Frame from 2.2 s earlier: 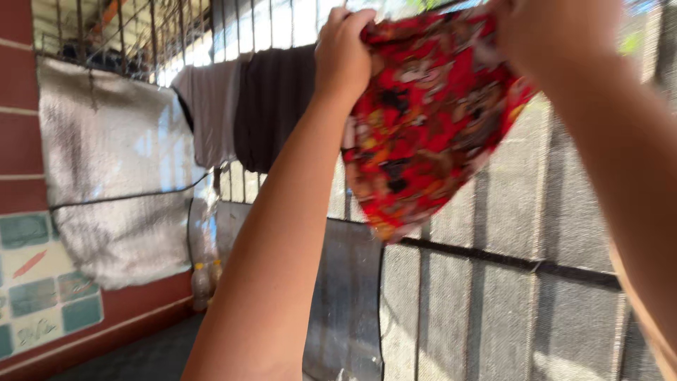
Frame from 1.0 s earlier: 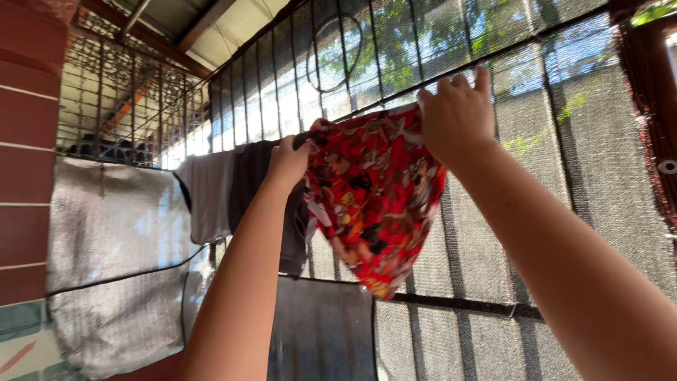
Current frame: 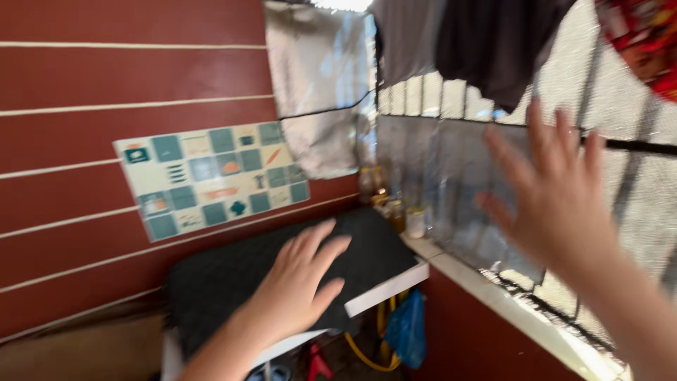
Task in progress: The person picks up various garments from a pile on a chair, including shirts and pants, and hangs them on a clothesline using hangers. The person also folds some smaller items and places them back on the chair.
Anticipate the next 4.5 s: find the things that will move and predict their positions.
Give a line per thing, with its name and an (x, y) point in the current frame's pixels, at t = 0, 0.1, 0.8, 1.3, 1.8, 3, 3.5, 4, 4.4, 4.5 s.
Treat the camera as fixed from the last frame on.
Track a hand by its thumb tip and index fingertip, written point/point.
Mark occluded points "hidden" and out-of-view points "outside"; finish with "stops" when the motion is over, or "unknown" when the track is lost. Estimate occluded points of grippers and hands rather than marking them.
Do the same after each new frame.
left hand: (338, 286)/(341, 242) (303, 348)/(303, 307) outside unknown
right hand: (475, 198)/(487, 130) (432, 258)/(437, 197) outside outside unknown

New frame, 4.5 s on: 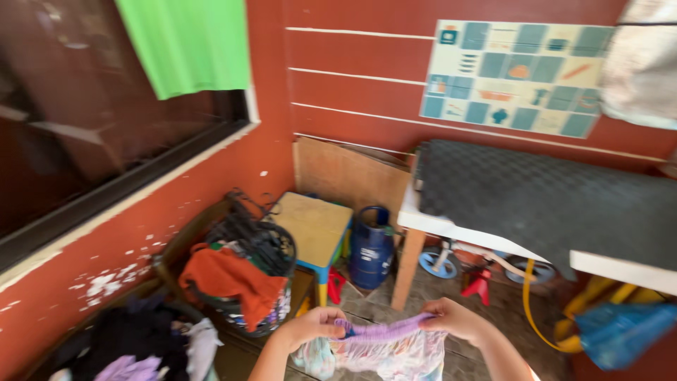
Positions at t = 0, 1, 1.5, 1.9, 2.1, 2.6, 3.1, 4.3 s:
pastel patterned garments with purple waistband: (381, 347) outside outside outside outside outside stops
small lavender garment: (129, 369) (129, 369) (129, 369) (129, 369) (129, 369) (129, 369) outside outside
left hand: (342, 328)/(339, 330) outside/(200, 379) outside outside outside outside outside outside
right hand: (420, 329)/(421, 328) outside/(219, 380) outside outside outside outside outside/(148, 377) outside

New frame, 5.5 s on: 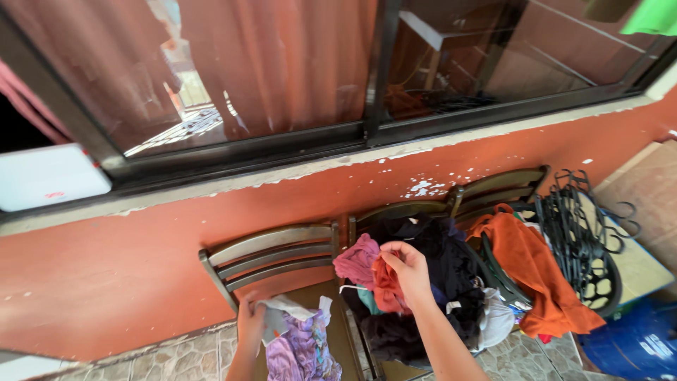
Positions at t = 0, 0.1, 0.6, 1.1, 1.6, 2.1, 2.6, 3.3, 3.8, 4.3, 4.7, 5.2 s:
light gray sock: (281, 311) (284, 321) (276, 330) (269, 339) (261, 349) hidden hidden hidden hidden hidden hidden hidden
small red-orange garment: (387, 286) (371, 278) (319, 301) (309, 287) (307, 294) (307, 294) hidden hidden hidden hidden hidden hidden
pink garment: (357, 261) (351, 256) (375, 272) (381, 242) stops
dark brown shirt: (400, 337) (400, 337) (400, 337) (400, 337) (393, 338) (474, 330) (655, 359) outside outside outside outside outside
left hand: (267, 303)/(260, 288) (271, 310)/(258, 289) (305, 308)/(293, 304) (296, 298)/(290, 280) (347, 305)/(350, 288) (449, 304)/(449, 269) (584, 303)/(577, 287) (600, 261)/(613, 260) (579, 283)/(585, 281) outside outside (642, 367)/(629, 354)
right hand: (384, 255)/(383, 250) (370, 254)/(368, 250) (349, 273)/(341, 271) (335, 306)/(325, 284) (394, 332)/(399, 300) (496, 303)/(492, 291) outside outside outside outside outside outside

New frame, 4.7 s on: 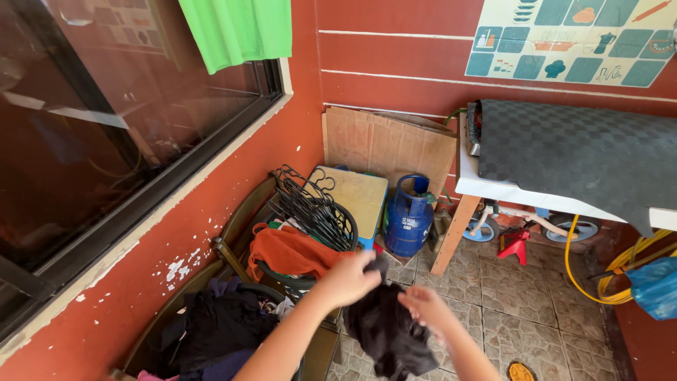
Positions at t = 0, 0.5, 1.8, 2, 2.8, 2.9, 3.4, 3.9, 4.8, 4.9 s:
dark brown shirt: (386, 326) (388, 323) (344, 316) (353, 324) (350, 326) (348, 324) (338, 328) (346, 335) (347, 310) (354, 309)
left hand: (381, 277)/(376, 256) (380, 291)/(373, 288) (347, 250)/(356, 260) (355, 254)/(361, 265) (354, 270)/(361, 258) (352, 270)/(359, 259) (342, 266)/(348, 266) (339, 268)/(345, 268) (349, 252)/(354, 233) (352, 248)/(355, 228)
right hand: (400, 299)/(405, 304) (401, 273)/(390, 263) (381, 288)/(380, 280) (355, 287)/(359, 284) (442, 288)/(441, 288) (452, 294)/(450, 294) (384, 315)/(390, 268) (406, 298)/(404, 299) (344, 353)/(355, 332) (344, 337)/(360, 322)

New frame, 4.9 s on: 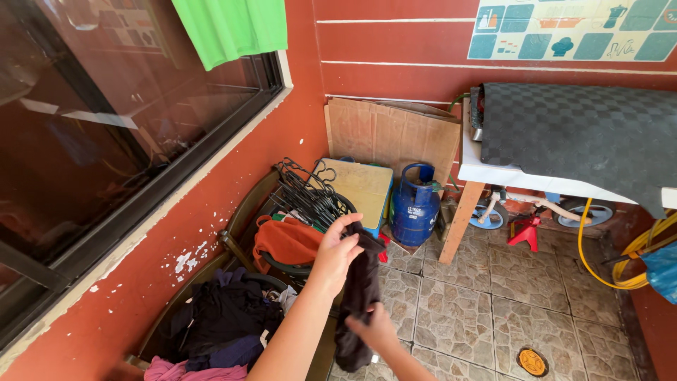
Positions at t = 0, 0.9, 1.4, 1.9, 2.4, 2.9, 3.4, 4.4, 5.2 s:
dark brown shirt: (360, 296) (402, 295) (399, 308) (419, 310) (419, 311) (406, 293) (423, 309) (422, 291) (415, 279)
left hand: (355, 236)/(358, 216) (310, 273)/(317, 259) (266, 264)/(271, 252) (371, 284)/(368, 267) (379, 269)/(377, 261) (329, 263)/(336, 253) (341, 283)/(342, 259) (386, 308)/(389, 281) (330, 243)/(335, 245)
right hand: (353, 325)/(368, 310) (466, 252)/(460, 253) (509, 275)/(501, 266) (434, 268)/(424, 260) (484, 264)/(476, 244) (485, 274)/(481, 262) (471, 297)/(472, 293) (448, 217)/(438, 211) (510, 240)/(500, 237)

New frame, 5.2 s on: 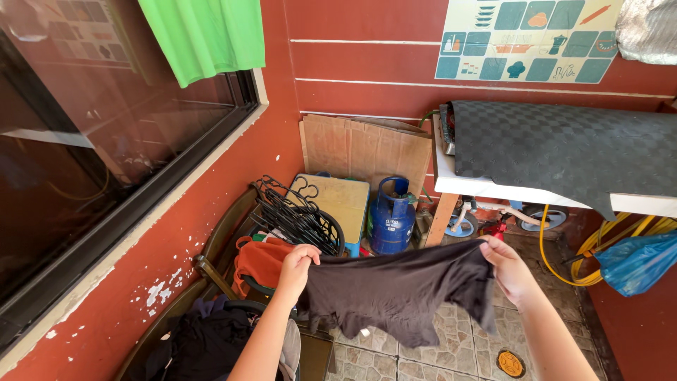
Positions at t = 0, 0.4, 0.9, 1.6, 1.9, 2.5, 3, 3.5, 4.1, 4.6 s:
dark brown shirt: (397, 291) (370, 289) (330, 294) (285, 281) (281, 284) (295, 297) (315, 298) (342, 281) (364, 292) (356, 287)
black clothes hanger: hidden hidden hidden hidden hidden (355, 251) (349, 276) (385, 265) (409, 269) (387, 232)
left hand: (310, 260)/(316, 262) (294, 272)/(300, 255) (284, 266)/(284, 246) (259, 284)/(260, 258) (256, 290)/(258, 265) (262, 275)/(266, 249) (321, 272)/(330, 246) (387, 262)/(398, 241) (375, 251)/(370, 247) (347, 231)/(344, 223)
right hand: (482, 246)/(472, 244) (451, 246)/(443, 246) (364, 261)/(361, 256) (301, 257)/(298, 242) (297, 243)/(298, 239) (360, 250)/(362, 246) (357, 278)/(358, 275) (386, 261)/(378, 257) (412, 265)/(395, 270) (401, 277)/(394, 271)

